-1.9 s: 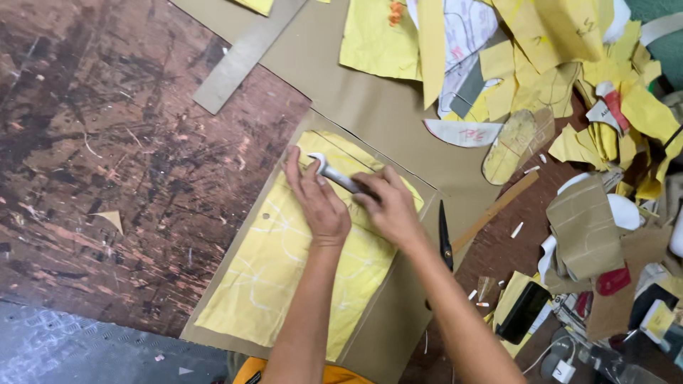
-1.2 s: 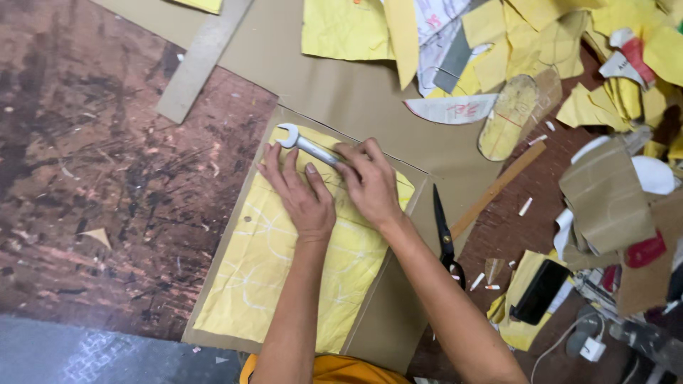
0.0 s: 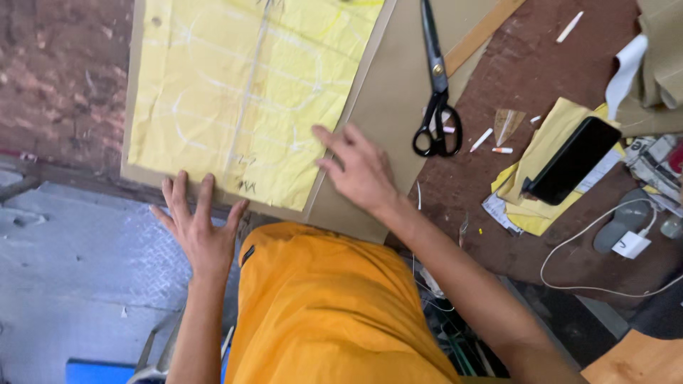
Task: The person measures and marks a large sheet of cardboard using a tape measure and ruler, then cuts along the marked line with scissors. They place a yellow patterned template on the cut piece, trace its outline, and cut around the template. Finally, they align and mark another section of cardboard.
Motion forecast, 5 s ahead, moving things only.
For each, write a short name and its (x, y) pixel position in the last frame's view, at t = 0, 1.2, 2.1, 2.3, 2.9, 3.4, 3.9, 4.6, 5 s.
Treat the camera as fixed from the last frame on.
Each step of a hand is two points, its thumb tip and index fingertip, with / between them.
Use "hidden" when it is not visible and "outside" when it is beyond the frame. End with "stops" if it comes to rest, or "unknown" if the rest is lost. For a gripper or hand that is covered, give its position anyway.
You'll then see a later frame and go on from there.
white chalk stick: (481, 140) (481, 140) (481, 140) (481, 140) (481, 140) (477, 142) (394, 193) (234, 199) (235, 201)
left hand: (244, 205)/(211, 176) (247, 211)/(193, 187) (247, 213)/(192, 185) (249, 212)/(195, 183) (246, 205)/(193, 178) (240, 198)/(206, 164) (214, 184)/(224, 160) (220, 178)/(245, 154) (218, 178)/(245, 155)
right hand: (317, 163)/(314, 128) (301, 207)/(294, 176) (310, 194)/(301, 170) (310, 191)/(302, 168) (447, 160)/(454, 149) (470, 143)/(484, 125) (397, 190)/(403, 188) (239, 199)/(237, 192) (239, 203)/(236, 197)

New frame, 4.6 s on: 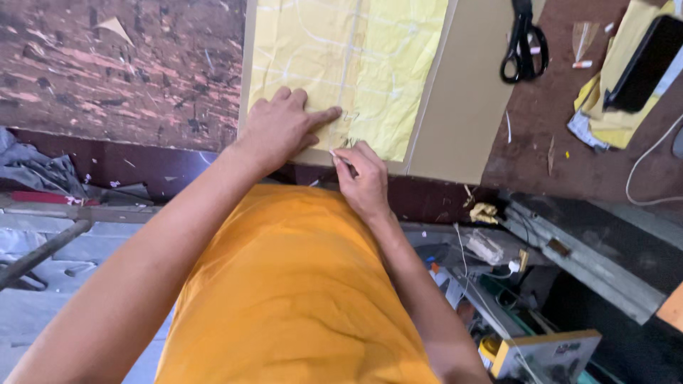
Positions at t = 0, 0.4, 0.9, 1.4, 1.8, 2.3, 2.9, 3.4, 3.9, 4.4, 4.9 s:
black tailor's scissors: (522, 16) (522, 16) (522, 16) (522, 16) (522, 16) (522, 16) (522, 16) (522, 16) (522, 16) (509, 23) outside
white chalk stick: (335, 156) (336, 158) (335, 159) (340, 165) (335, 181) (399, 173) (491, 109) outside (497, 65) stops
left hand: (315, 139)/(340, 107) (314, 139)/(340, 108) (315, 135)/(341, 103) (315, 137)/(342, 104) (313, 139)/(341, 108) (317, 134)/(334, 101) (398, 35)/(420, 2) (425, 11)/outside (426, 13)/outside stops
right hand: (336, 158)/(335, 150) (337, 162)/(334, 156) (335, 159)/(334, 153) (335, 168)/(337, 163) (333, 177)/(334, 173) (403, 177)/(397, 172) (496, 115)/(491, 105) outside (527, 56)/(540, 38) (493, 107)/(509, 81) (561, 65)/(532, 71)

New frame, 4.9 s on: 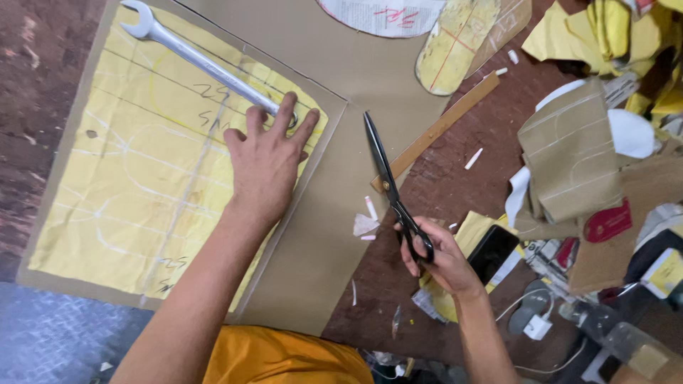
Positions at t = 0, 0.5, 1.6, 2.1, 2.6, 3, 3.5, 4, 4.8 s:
black tailor's scissors: (390, 187) (379, 177) (373, 170) (372, 167) (370, 161) (370, 155) (370, 148) (365, 136) (365, 127)
left hand: (295, 156)/(312, 112) (286, 153)/(312, 112) (293, 149)/(311, 111) (280, 155)/(308, 111) (281, 156)/(303, 110) (282, 160)/(305, 110) (283, 159)/(302, 108) (283, 162)/(298, 112) (290, 156)/(300, 109)
right hand: (414, 239)/(398, 227) (421, 227)/(397, 222) (406, 224)/(393, 207) (406, 221)/(395, 201) (407, 215)/(396, 195) (410, 209)/(398, 191) (416, 200)/(403, 183) (419, 188)/(404, 169) (423, 180)/(408, 159)

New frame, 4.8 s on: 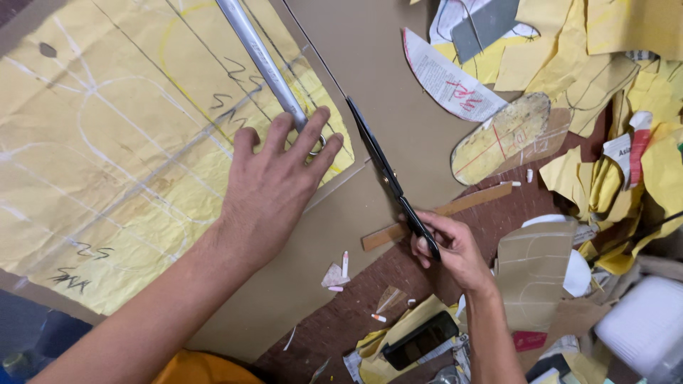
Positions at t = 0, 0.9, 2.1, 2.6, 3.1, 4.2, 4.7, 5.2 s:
black tailor's scissors: (391, 179) (382, 156) (360, 69) (363, 67) (363, 55) (367, 31) (360, 20) (366, 15)
left hand: (296, 179)/(330, 134) (296, 164)/(327, 121) outside outside outside outside outside outside
right hand: (417, 245)/(405, 216) (416, 223)/(402, 198) (394, 151)/(385, 120) (400, 150)/(387, 113) (397, 136)/(390, 101) (413, 113)/(405, 78) (410, 98)/(399, 63) (422, 88)/(410, 53)

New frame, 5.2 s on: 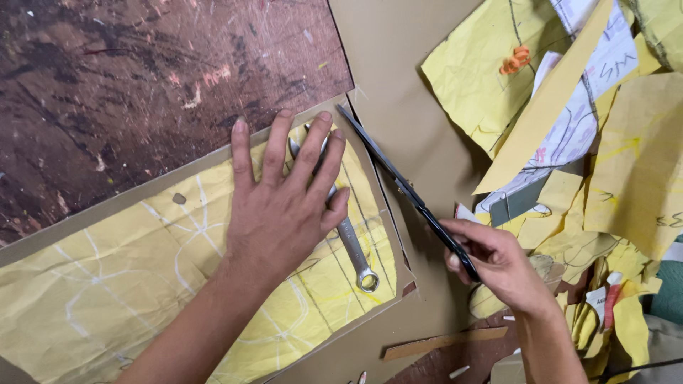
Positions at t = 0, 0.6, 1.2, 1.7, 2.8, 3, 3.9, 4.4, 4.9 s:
black tailor's scissors: (408, 190) (414, 176) (442, 187) (422, 210) (415, 201) (414, 202) (411, 185) (412, 181) (407, 174)
right hand: (454, 257)/(440, 223) (457, 242)/(446, 207) (481, 248)/(465, 217) (465, 278)/(447, 245) (457, 271)/(443, 236) (454, 268)/(442, 233) (458, 251)/(444, 219) (461, 250)/(449, 215) (455, 240)/(442, 205)

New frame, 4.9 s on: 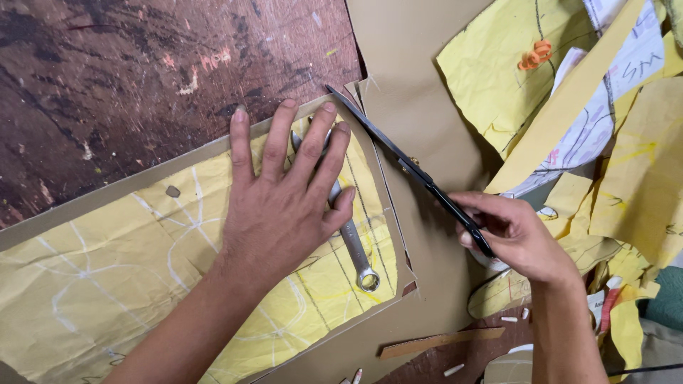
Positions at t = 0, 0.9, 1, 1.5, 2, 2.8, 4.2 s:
black tailor's scissors: (414, 169) (437, 302) (430, 300) (430, 267) (410, 229) (409, 231) (410, 218)
left hand: (352, 191)/(337, 127) (349, 190)/(343, 150) (348, 197)/(342, 158) (353, 197)/(349, 160) stops
right hand: (461, 240)/(450, 202) (450, 369)/(430, 332) (451, 366)/(428, 329) (460, 328)/(441, 302) (441, 296)/(425, 268) (433, 301)/(421, 270) (436, 289)/(426, 253)

